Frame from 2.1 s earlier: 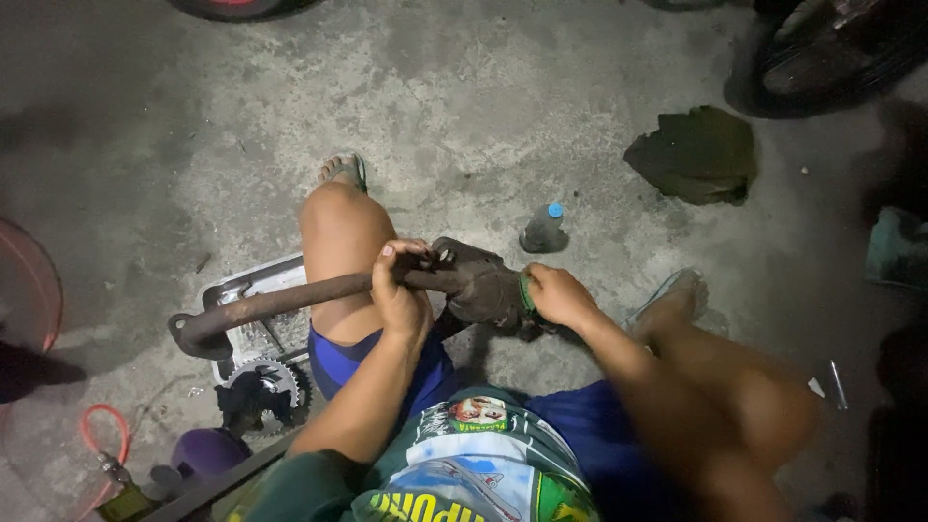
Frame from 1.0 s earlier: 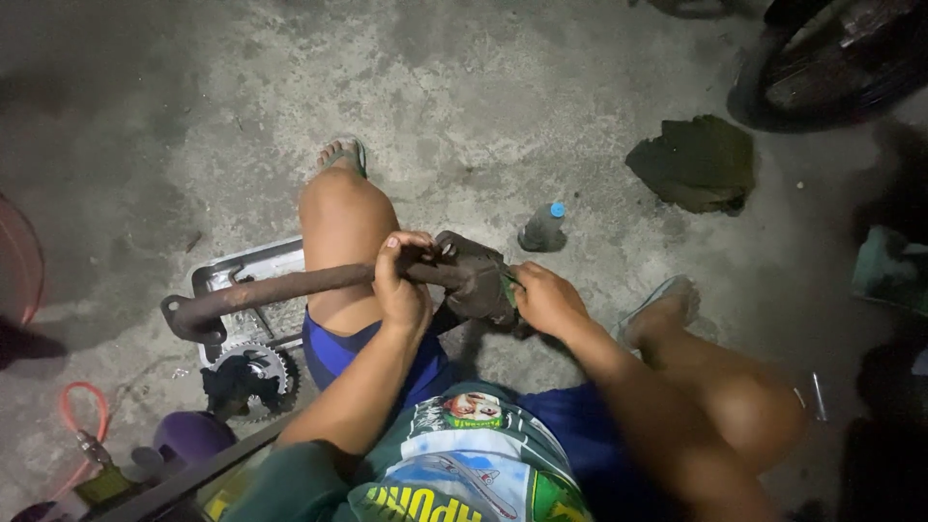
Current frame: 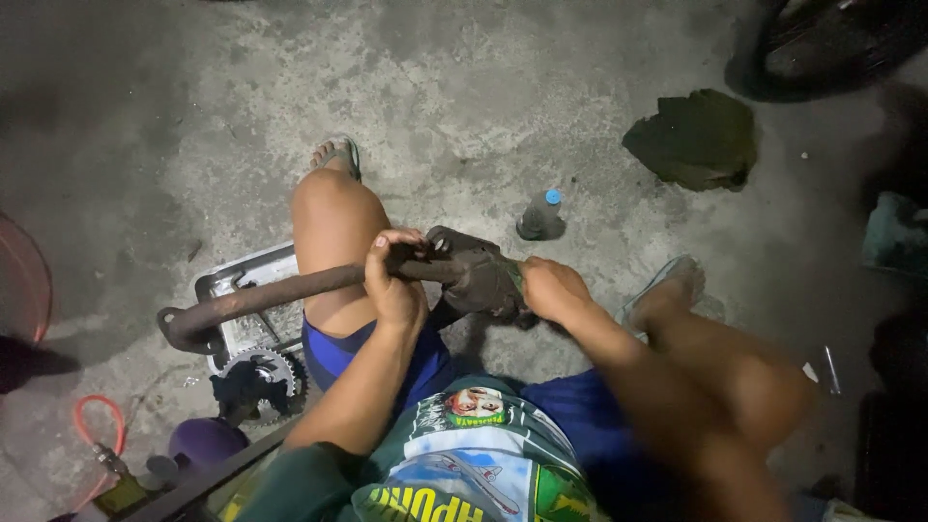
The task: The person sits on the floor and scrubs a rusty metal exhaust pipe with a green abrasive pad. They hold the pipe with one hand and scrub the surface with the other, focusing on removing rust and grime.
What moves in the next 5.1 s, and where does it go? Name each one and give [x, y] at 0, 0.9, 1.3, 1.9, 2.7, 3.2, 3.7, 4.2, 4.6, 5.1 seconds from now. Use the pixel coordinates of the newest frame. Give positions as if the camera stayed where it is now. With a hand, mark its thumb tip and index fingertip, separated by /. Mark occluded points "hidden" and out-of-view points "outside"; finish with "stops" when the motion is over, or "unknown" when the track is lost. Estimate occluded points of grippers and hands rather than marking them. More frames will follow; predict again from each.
right hand: [524, 279]/[518, 270] [514, 285]/[521, 273] [518, 286]/[516, 265] [506, 281]/[513, 258] [497, 284]/[506, 252] [497, 284]/[509, 266] [498, 282]/[506, 265] [502, 279]/[504, 263] [512, 277]/[511, 265] [521, 298]/[507, 257]

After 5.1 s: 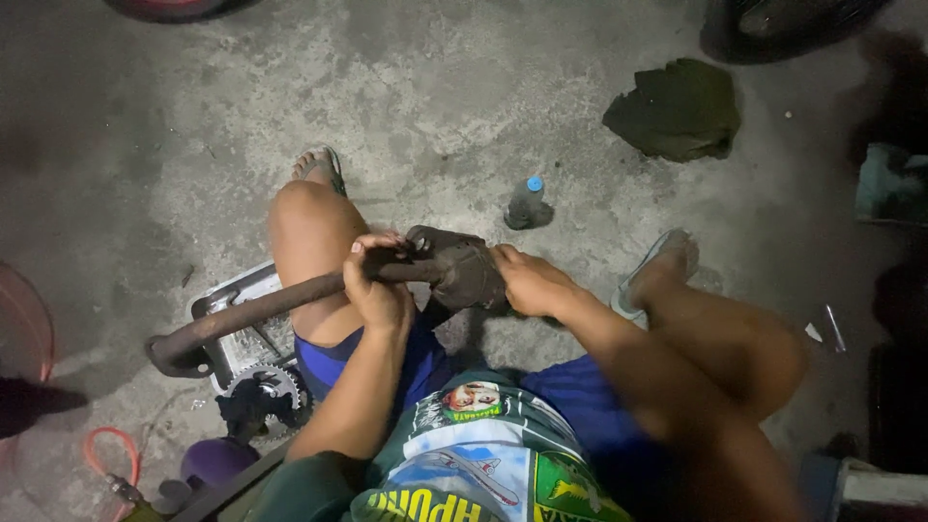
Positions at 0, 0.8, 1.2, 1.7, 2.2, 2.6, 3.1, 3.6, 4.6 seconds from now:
green abrasive pad: [489, 259] [483, 257] [490, 256] [490, 245] [513, 224] [496, 247] [495, 248] [504, 260] hidden
right hand: [510, 290]/[492, 250] [492, 270]/[499, 270] [489, 260]/[505, 267] [491, 252]/[509, 261] [527, 222]/[528, 191] [503, 258]/[507, 229] [500, 256]/[508, 246] [502, 272]/[502, 258] [511, 271]/[501, 251]

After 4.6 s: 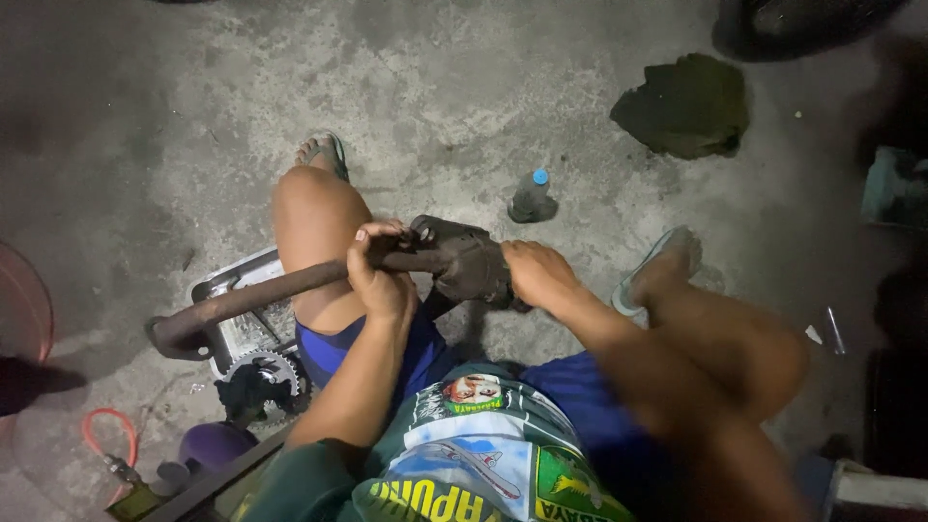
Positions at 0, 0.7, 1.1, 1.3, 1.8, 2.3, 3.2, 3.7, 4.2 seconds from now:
left hand: [358, 231]/[392, 235] [361, 231]/[389, 233] [364, 233]/[401, 236] [363, 234]/[397, 237] [367, 236]/[403, 237] [377, 237]/[409, 241] stops
right hand: [516, 267]/[505, 247] [523, 267]/[514, 248] [513, 271]/[505, 258] [520, 265]/[518, 257] [507, 246]/[493, 234] [502, 242]/[500, 239] [479, 264]/[466, 257] [486, 265]/[496, 271] [517, 289]/[522, 293]

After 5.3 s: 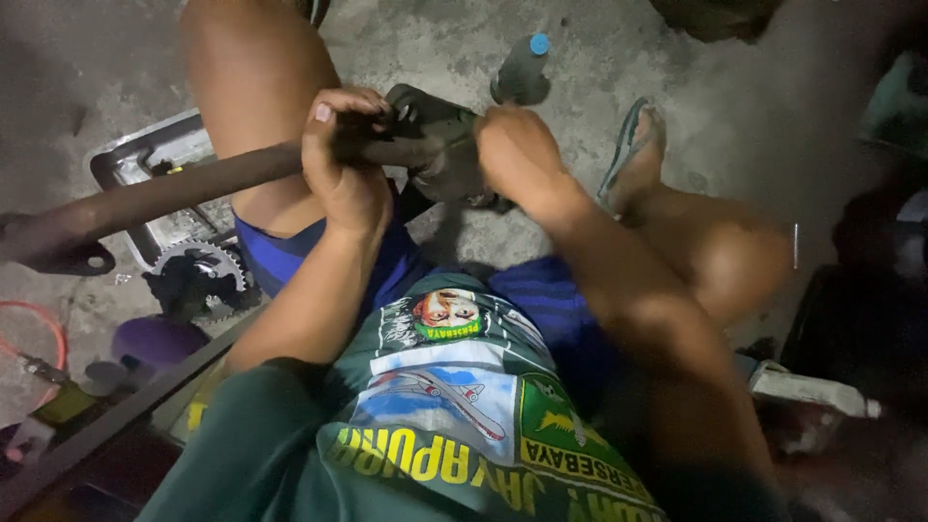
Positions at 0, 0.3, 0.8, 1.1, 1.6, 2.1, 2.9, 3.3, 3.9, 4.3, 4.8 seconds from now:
right hand: [489, 146]/[489, 137] [470, 155]/[455, 139] [445, 161]/[425, 141] [471, 154]/[444, 123] [458, 166]/[444, 150] [472, 151]/[462, 132] [479, 154]/[456, 121] [477, 153]/[457, 117] [466, 158]/[440, 127] [479, 157]/[447, 125] [475, 153]/[459, 123]

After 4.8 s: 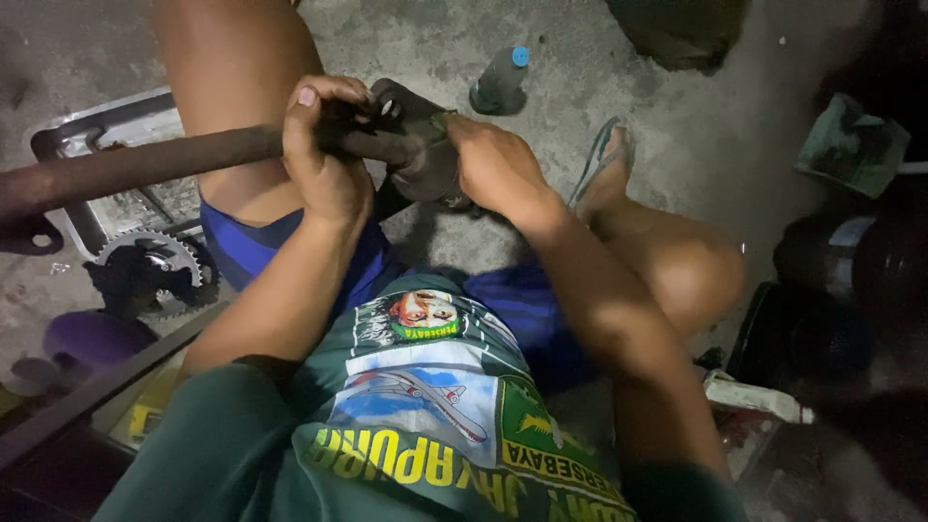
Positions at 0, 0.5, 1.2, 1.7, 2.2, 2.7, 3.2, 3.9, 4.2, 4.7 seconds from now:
green abrasive pad: [441, 122] [445, 122] [454, 133] [465, 134] [430, 129] [420, 138] [424, 129] [436, 126] [420, 140] [433, 132]
right hand: [462, 152]/[447, 121] [463, 155]/[446, 122] [471, 174]/[463, 122] [471, 166]/[467, 148] [459, 158]/[433, 123] [456, 158]/[426, 126] [448, 154]/[426, 125] [464, 151]/[437, 118] [451, 163]/[416, 129] [471, 157]/[432, 117]

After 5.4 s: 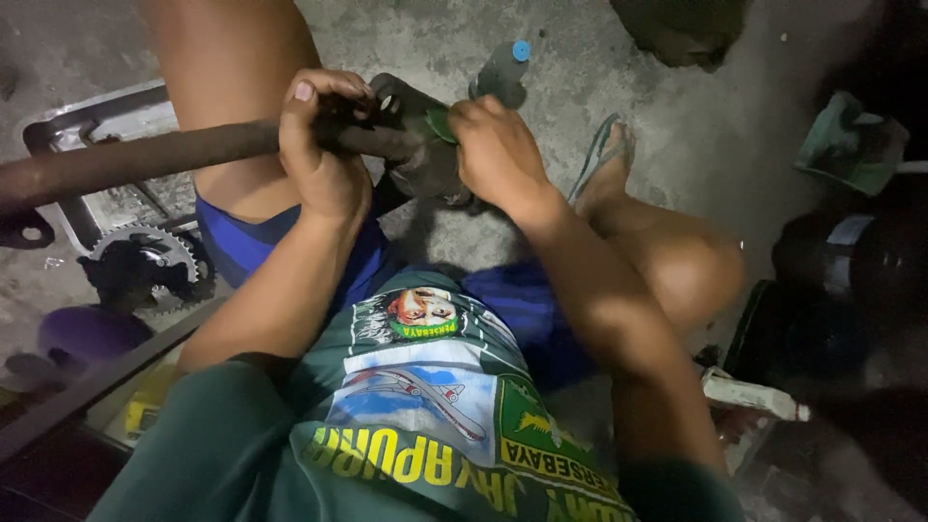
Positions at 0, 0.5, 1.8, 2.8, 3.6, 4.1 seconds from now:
green abrasive pad: [439, 125] [438, 123] [440, 120] [416, 127] [440, 118] [436, 120]
right hand: [467, 139]/[451, 123] [464, 138]/[451, 127] [460, 142]/[444, 114] [444, 151]/[416, 117] [460, 137]/[446, 118] [463, 139]/[436, 109]

